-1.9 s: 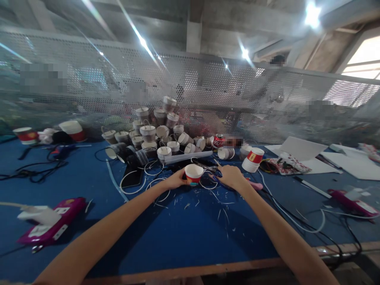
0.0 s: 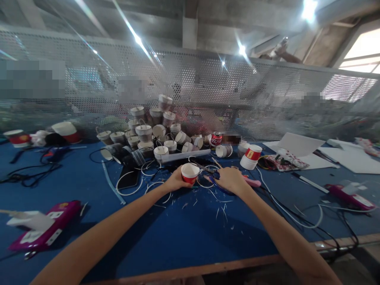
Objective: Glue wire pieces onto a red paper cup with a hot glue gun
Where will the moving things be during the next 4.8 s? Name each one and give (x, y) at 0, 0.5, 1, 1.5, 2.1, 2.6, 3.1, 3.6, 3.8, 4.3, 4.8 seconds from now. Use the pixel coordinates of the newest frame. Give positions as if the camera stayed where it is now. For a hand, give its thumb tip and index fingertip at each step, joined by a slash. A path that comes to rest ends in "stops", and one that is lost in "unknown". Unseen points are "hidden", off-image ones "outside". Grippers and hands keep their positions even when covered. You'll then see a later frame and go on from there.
blue-handled scissors: (209, 173) (209, 173) (209, 172) (209, 170) (209, 170) (209, 170) (210, 169) (210, 169) (210, 169) (214, 162) (214, 163)
right hand: (210, 177)/(219, 178) (210, 177)/(218, 178) (207, 176)/(219, 178) (207, 175)/(217, 176) (207, 174)/(217, 174) (208, 174)/(218, 174) (208, 174)/(218, 174) (206, 174)/(218, 172) (206, 174)/(217, 173) (211, 165)/(222, 167) (210, 166)/(221, 169)

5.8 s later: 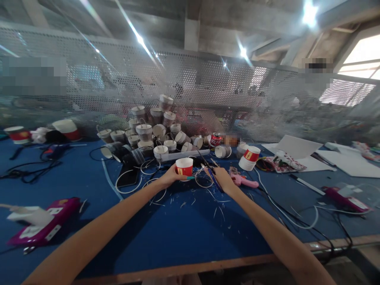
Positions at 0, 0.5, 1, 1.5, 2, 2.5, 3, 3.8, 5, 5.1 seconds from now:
left hand: (188, 179)/(188, 165) (190, 175)/(184, 158) (193, 182)/(188, 166) stops
right hand: (206, 168)/(210, 175) (204, 169)/(212, 173) (204, 175)/(214, 175) (205, 178)/(215, 180) (204, 177)/(214, 179) (205, 176)/(215, 177) stops

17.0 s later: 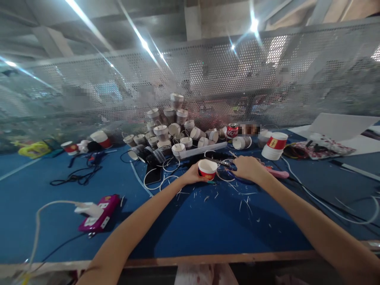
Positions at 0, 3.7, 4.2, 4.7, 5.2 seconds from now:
blue-handled scissors: (227, 164) (225, 169) (227, 171) (236, 174) (236, 174)
right hand: (227, 169)/(236, 167) (224, 175)/(220, 166) (225, 172)/(221, 165) (236, 146)/(250, 140) (240, 144)/(242, 143)

